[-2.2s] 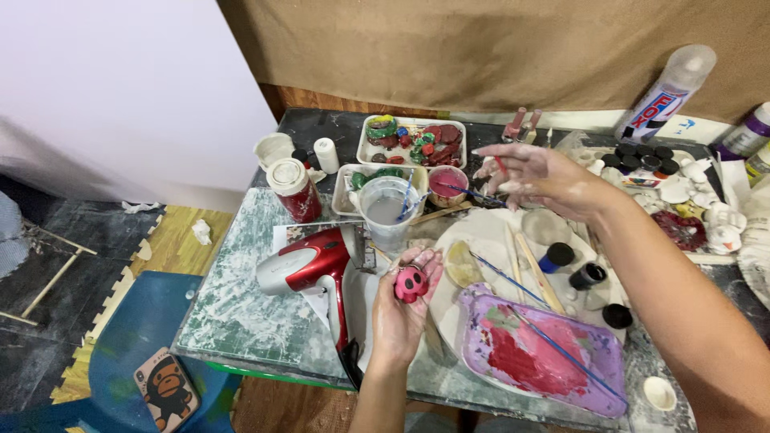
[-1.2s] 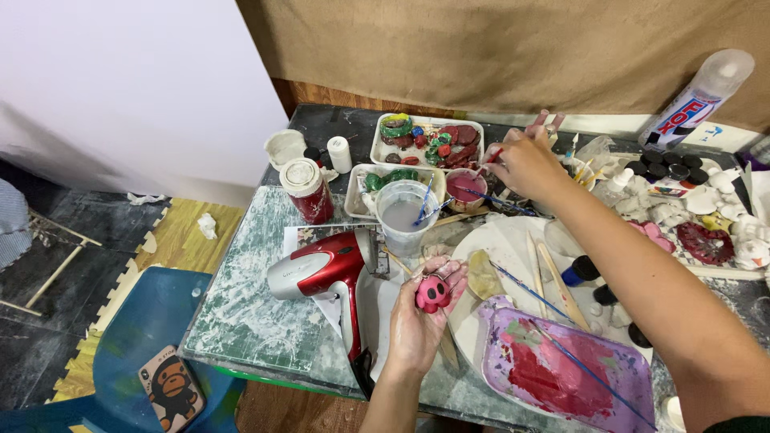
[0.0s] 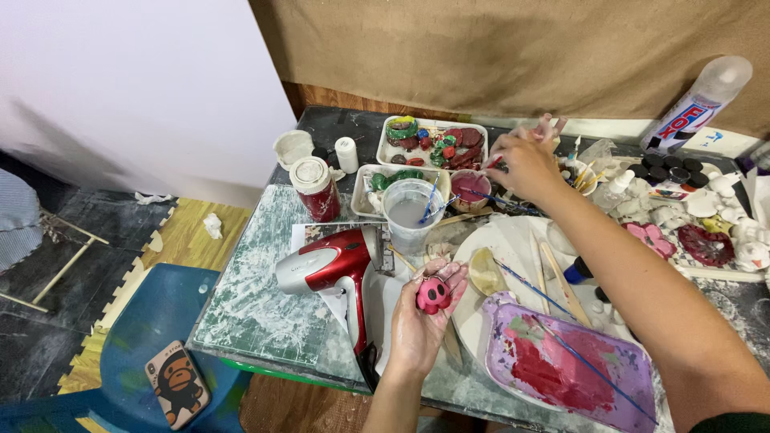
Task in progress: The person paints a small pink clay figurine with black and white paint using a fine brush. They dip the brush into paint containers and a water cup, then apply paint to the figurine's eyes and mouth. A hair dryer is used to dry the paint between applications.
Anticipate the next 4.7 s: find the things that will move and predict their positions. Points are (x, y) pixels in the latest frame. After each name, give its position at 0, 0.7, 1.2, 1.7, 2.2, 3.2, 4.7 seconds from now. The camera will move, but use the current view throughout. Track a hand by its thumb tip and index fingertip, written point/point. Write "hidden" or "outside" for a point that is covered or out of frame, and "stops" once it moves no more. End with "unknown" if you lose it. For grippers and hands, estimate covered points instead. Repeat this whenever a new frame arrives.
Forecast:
pink clay figurine: (433, 295) (431, 295) (427, 295) (411, 304) (416, 316) (372, 311) (463, 329)
red-handled fine paintbrush: (494, 164) (488, 163) (503, 155) (604, 206) (559, 270) (452, 230) outside
left hand: (417, 278)/(441, 264) (415, 276)/(441, 262) (410, 278)/(436, 266) (395, 289)/(418, 273) (399, 300)/(424, 283) (352, 296)/(374, 276) (453, 306)/(480, 300)
right hand: (487, 176)/(490, 170) (483, 176)/(488, 169) (499, 166)/(506, 161) (598, 206)/(596, 214) (552, 277)/(549, 272) (447, 247)/(452, 245) outside

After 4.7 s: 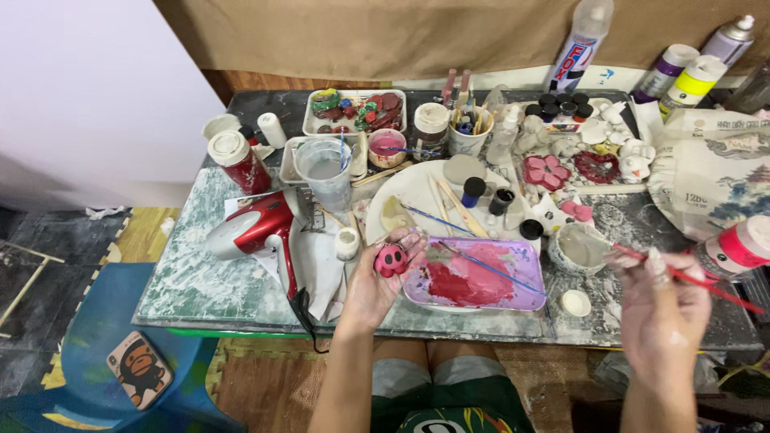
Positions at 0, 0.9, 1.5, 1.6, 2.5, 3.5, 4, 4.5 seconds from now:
pink clay figurine: (391, 260) (387, 257) (309, 263) (290, 268) (262, 286) (382, 228) stops
red-handled fine paintbrush: (676, 274) (693, 318) (649, 314) (620, 304) (345, 254) (521, 137) (463, 138) (492, 123)
small white paint jar: (346, 243) (346, 243) (346, 243) (346, 243) (338, 248) (419, 178) stops
left hand: (379, 241)/(403, 232) (374, 242)/(397, 229) (288, 251)/(308, 231) (267, 258)/(286, 236) (238, 278)/(257, 255) (366, 214)/(391, 201) stops
right hand: (653, 266)/(650, 275) (697, 318)/(689, 314) (595, 295)/(633, 307) (566, 289)/(606, 295) (342, 255)/(344, 235) (490, 127)/(481, 110) (451, 152)/(454, 149) (482, 131)/(480, 130)

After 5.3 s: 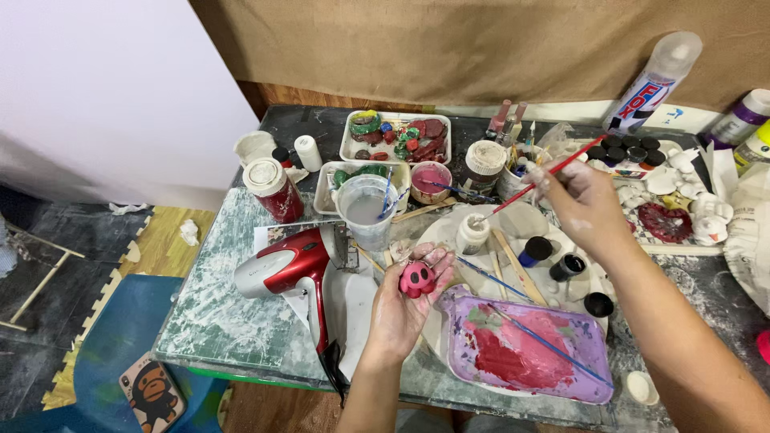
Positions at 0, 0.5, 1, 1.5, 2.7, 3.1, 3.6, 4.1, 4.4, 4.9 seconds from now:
pink clay figurine: (417, 279) (420, 281) (435, 299) (460, 323) (469, 333) (485, 319) (487, 314) (487, 318) stops
red-handled fine paintbrush: (541, 178) (508, 202) (727, 320) (656, 377) (670, 382) (688, 386) (691, 397) (693, 391) (689, 389) (702, 389)
left hand: (400, 263)/(428, 250) (405, 263)/(433, 252) (419, 279)/(448, 268) (445, 299)/(476, 292) (454, 308)/(488, 301) (471, 294)/(504, 289) (471, 292)/(505, 285) (473, 294)/(506, 288) (472, 294)/(507, 288) (478, 296)/(511, 291)
right hand: (538, 176)/(529, 182) (503, 207)/(498, 200) (734, 314)/(726, 334) (654, 366)/(660, 371) (676, 372)/(659, 369) (685, 383)/(684, 383) (669, 387)/(672, 383) (675, 383)/(677, 379) (673, 384)/(675, 380) (694, 381)/(691, 375)

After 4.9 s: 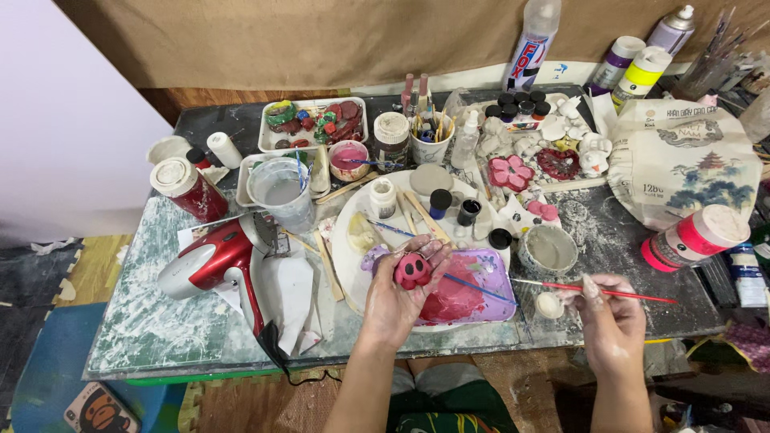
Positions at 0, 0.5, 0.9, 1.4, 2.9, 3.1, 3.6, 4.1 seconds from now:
pink clay figurine: (413, 271) (411, 271) (431, 279) (442, 303) stops
red-handled fine paintbrush: (594, 291) (604, 291) (627, 322) (608, 352) (588, 348) stops
left hand: (398, 251)/(426, 240) (398, 253)/(425, 241) (416, 253)/(453, 249) (429, 271)/(469, 272) stops
right hand: (588, 286)/(586, 282) (608, 285)/(602, 282) (608, 320)/(606, 321) (542, 330)/(564, 328) (516, 319)/(538, 313) stops

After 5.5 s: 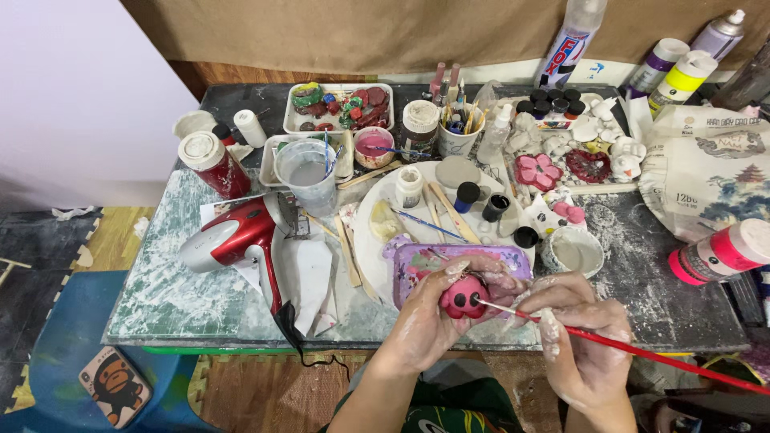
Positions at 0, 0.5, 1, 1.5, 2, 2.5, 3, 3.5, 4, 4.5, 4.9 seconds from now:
pink clay figurine: (463, 298) (465, 299) (463, 295) (434, 279) (424, 279) (423, 280) (459, 286) stops
red-handled fine paintbrush: (626, 348) (626, 348) (643, 335) (673, 299) (595, 286) (578, 284) (614, 351) (596, 345) stops
left hand: (457, 264)/(495, 266) (459, 263)/(497, 268) (454, 263)/(494, 266) (423, 251)/(454, 254) (411, 253)/(442, 252) (411, 254)/(441, 252) (450, 252)/(484, 258) stops
right hand: (544, 317)/(564, 312) (546, 318)/(564, 313) (581, 310)/(597, 309) (604, 280)/(610, 280) (548, 276)/(553, 272) (538, 280)/(542, 270) (545, 312)/(557, 311) (523, 309)/(526, 312) (526, 309)/(540, 305) stops

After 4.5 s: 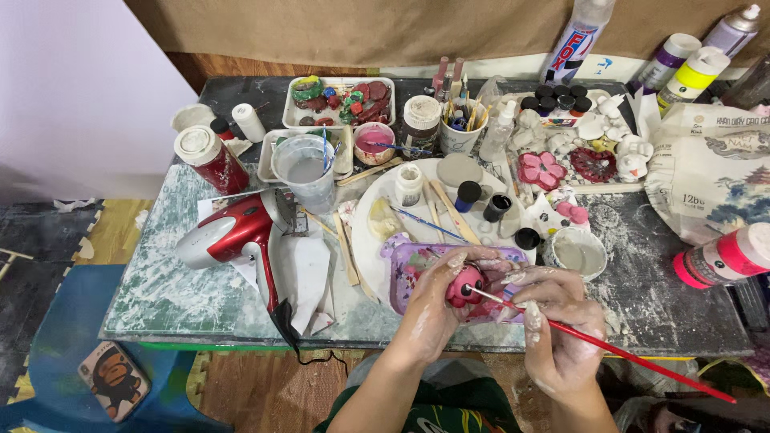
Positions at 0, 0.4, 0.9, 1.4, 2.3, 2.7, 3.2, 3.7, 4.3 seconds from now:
red-handled fine paintbrush: (603, 345) (604, 344) (604, 340) (602, 339) (603, 337) (610, 333) (606, 334) (605, 332) (607, 325)
right hand: (531, 308)/(548, 308) (531, 306)/(545, 307) (531, 305)/(548, 304) (529, 306)/(547, 305) (532, 305)/(549, 302) (542, 299)/(564, 301) (535, 303)/(555, 299) (536, 300)/(553, 299) (540, 296)/(558, 295)

